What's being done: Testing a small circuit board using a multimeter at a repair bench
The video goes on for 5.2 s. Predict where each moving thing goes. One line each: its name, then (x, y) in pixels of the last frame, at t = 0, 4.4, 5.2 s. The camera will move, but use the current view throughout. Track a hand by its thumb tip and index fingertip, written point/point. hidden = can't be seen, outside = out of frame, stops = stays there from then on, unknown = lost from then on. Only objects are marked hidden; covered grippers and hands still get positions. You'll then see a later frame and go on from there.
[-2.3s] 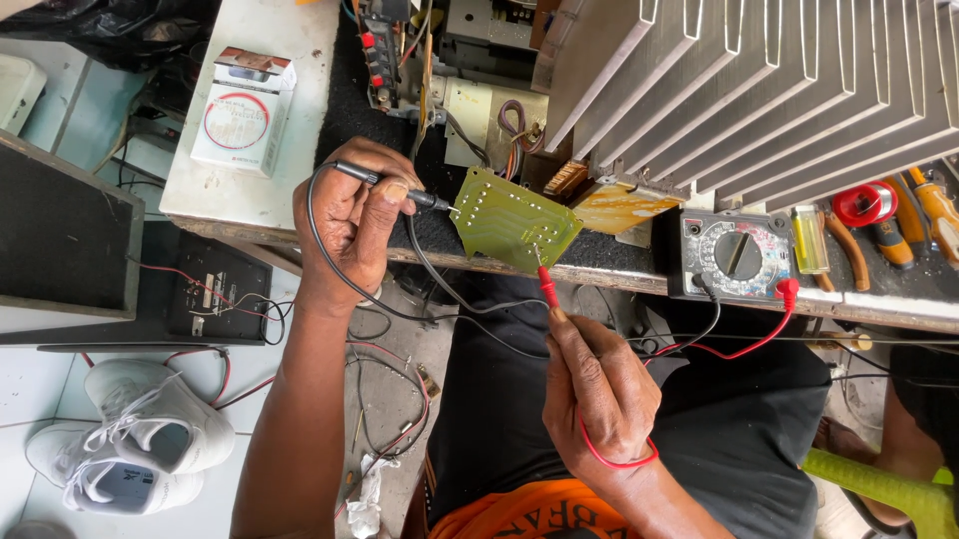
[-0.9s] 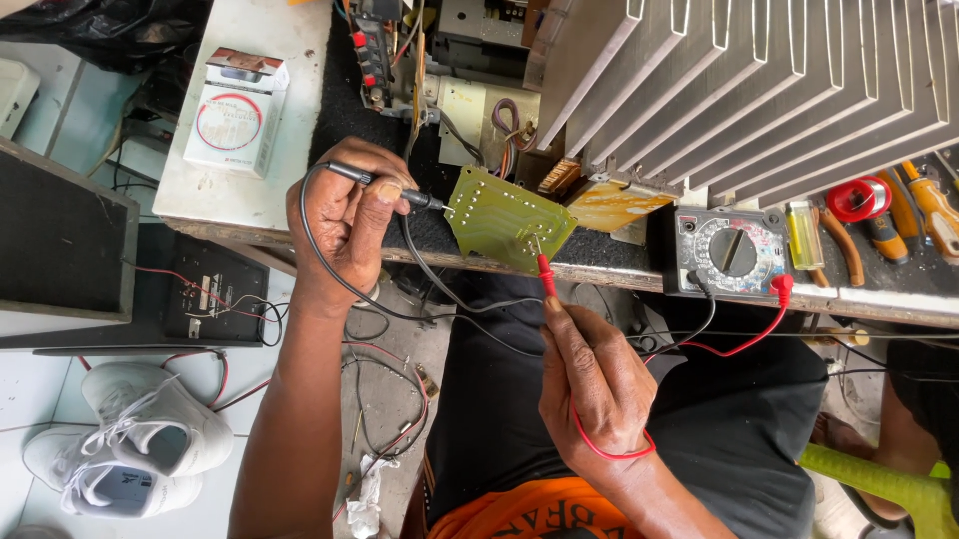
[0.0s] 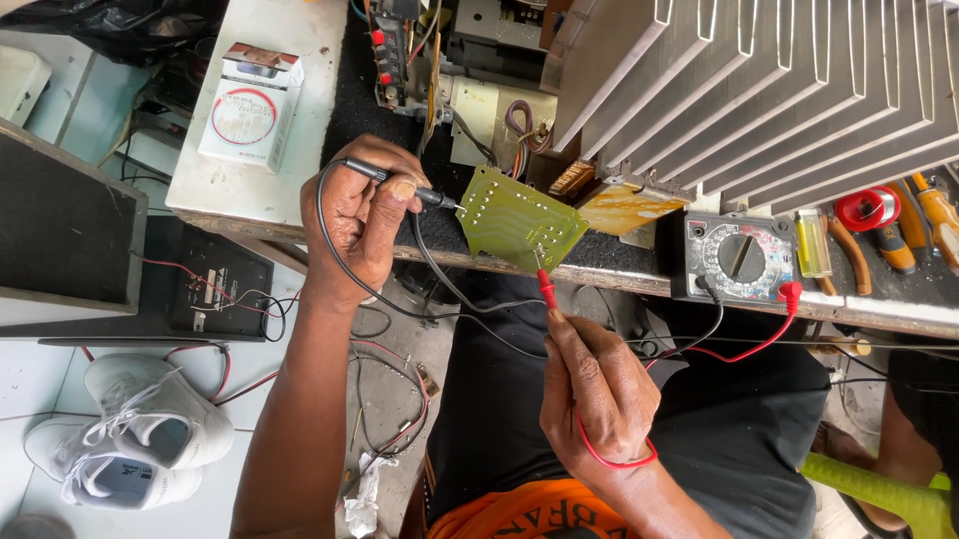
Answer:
black multimeter probe: (403, 184) (422, 180) (641, 445)
left hand: (405, 178)/(415, 186) (423, 171)/(430, 174) (653, 447)/(652, 414)
right hand: (557, 339)/(554, 318) (875, 383)/(886, 354) (621, 438)/(622, 410)

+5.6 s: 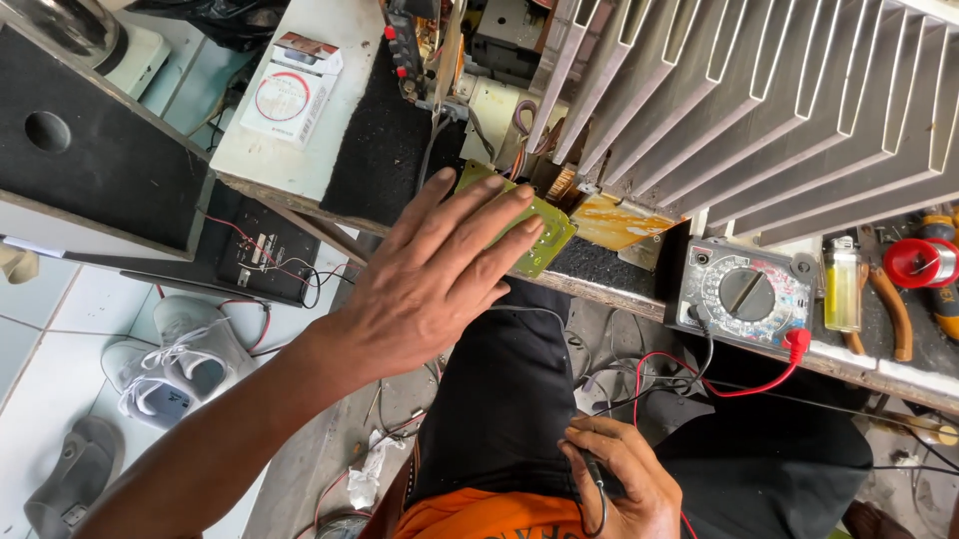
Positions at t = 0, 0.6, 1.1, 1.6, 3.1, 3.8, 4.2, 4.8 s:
small green and orange circuit board: (517, 222) (507, 237) (503, 234) (425, 191) (393, 168) (404, 168) (409, 178) (416, 192)
black multimeter probe: (589, 464) (597, 465) (594, 459) (587, 451) stops
left hand: (518, 287)/(537, 220) (522, 279)/(547, 208) (521, 261)/(526, 208) (440, 249)/(409, 121) (374, 205)/(369, 95) (389, 210)/(383, 90) (400, 231)/(383, 110) (418, 246)/(393, 126)
right hand: (565, 446)/(565, 440) (573, 447)/(574, 440) (572, 444)/(573, 437) (566, 435)/(565, 427) (560, 429)/(557, 421) (560, 430)/(558, 426) (560, 430)/(557, 426) (550, 424)/(548, 420)

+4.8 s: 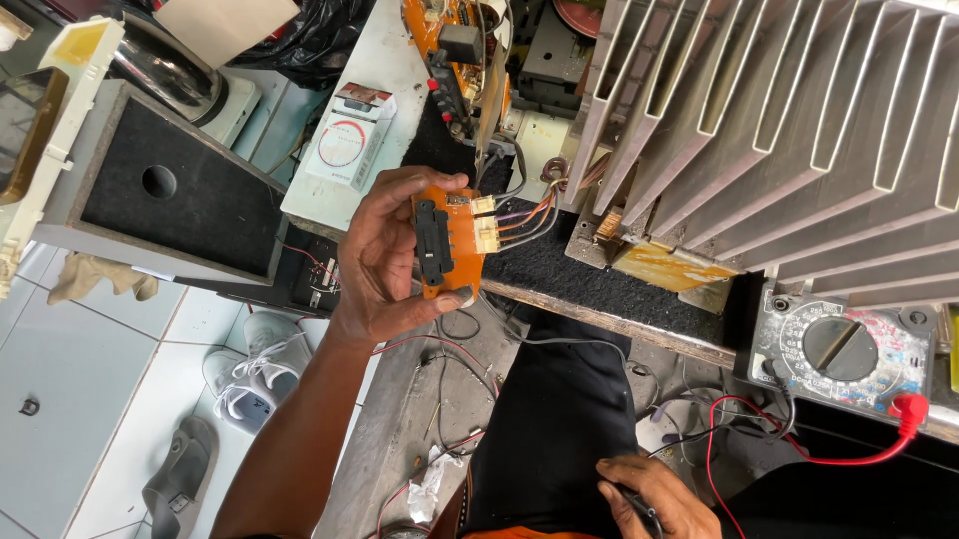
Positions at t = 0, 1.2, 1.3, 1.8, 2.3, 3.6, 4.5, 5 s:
small green and orange circuit board: (451, 243) (436, 244) (433, 238) (434, 234) (434, 235) (441, 242) (441, 224) (445, 218)
black multimeter probe: (635, 503) (570, 280) (577, 281) (578, 285) (570, 278) (564, 293) (572, 297) (561, 322)
left hand: (452, 298)/(425, 183) (441, 297)/(406, 191) (428, 289)/(399, 184) (420, 274)/(402, 174) (418, 280)/(409, 177) (436, 293)/(413, 192) (429, 266)/(414, 177) (433, 255)/(421, 173)
right hand: (599, 475)/(597, 470) (531, 245)/(517, 278) (535, 251)/(524, 277) (534, 255)/(520, 270) (522, 250)/(506, 269) (522, 252)/(527, 271) (527, 264)/(525, 249) (515, 286)/(510, 273)

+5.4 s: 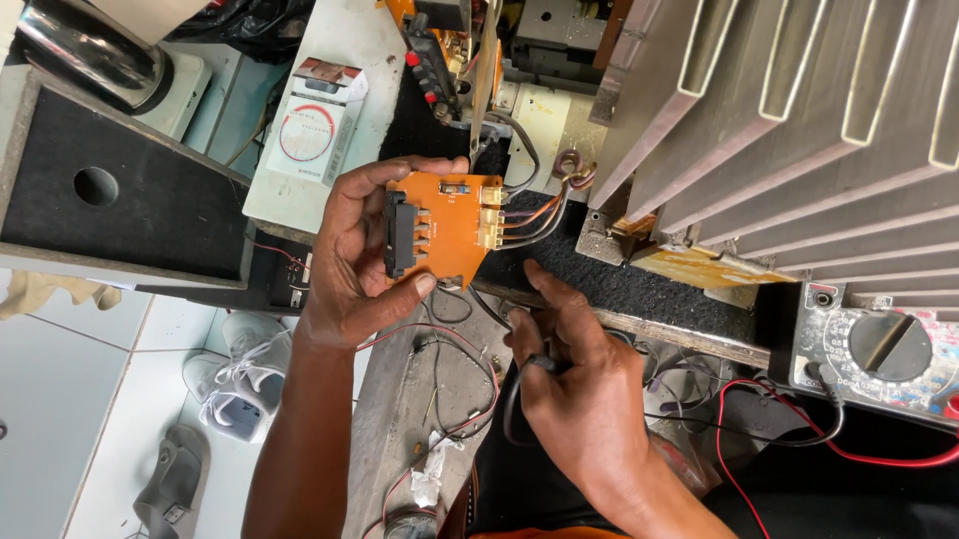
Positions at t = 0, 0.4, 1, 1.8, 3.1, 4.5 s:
small green and orange circuit board: (442, 229) (445, 231) (447, 233) (447, 234) (450, 236) (511, 287)
black multimeter probe: (548, 364) (532, 370) (534, 368) (534, 367) (516, 356) (533, 352)
left hand: (429, 273)/(407, 175) (429, 273)/(408, 177) (433, 273)/(408, 176) (433, 275)/(409, 178) (435, 282)/(412, 184) (527, 323)/(497, 225)
right hand: (520, 322)/(533, 268) (548, 360)/(534, 275) (550, 364)/(533, 277) (548, 361)/(530, 277) (529, 360)/(511, 256) (544, 362)/(550, 300)

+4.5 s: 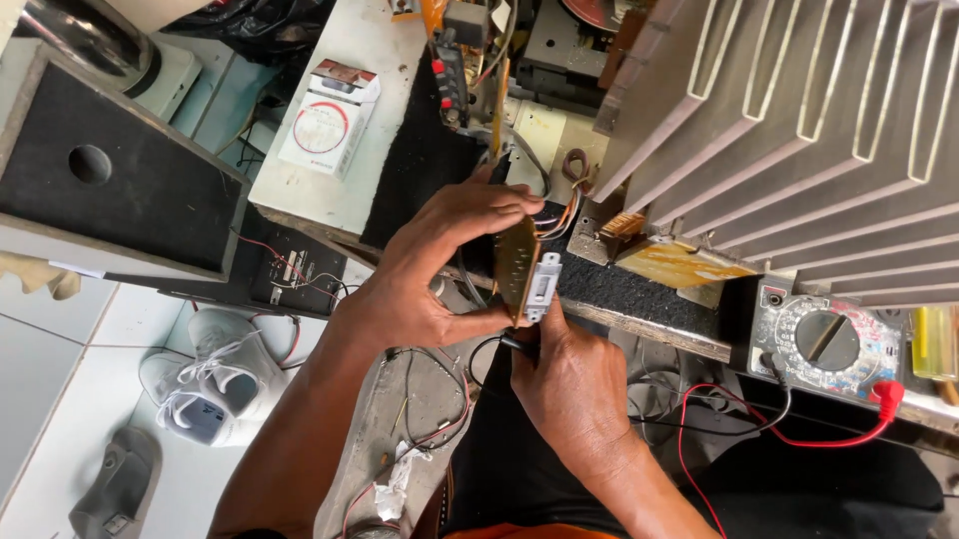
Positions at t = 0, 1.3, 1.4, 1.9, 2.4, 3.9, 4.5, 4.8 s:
small green and orange circuit board: (523, 269) (563, 278) (565, 279) (577, 281) (563, 268) stops
black multimeter probe: (523, 346) (541, 356) (547, 372) (602, 387) (605, 366) (597, 378) stops
left hand: (532, 306)/(519, 211) (551, 330)/(584, 249) (552, 330)/(581, 252) (559, 311)/(599, 260) (541, 314)/(561, 233) (532, 308)/(562, 223) (533, 312)/(565, 225) (532, 319)/(563, 227)
right hand: (533, 356)/(541, 297) (535, 358)/(530, 355) (538, 359)/(542, 366) (581, 338)/(579, 342) (588, 331)/(583, 339) (584, 381)/(586, 351) stops

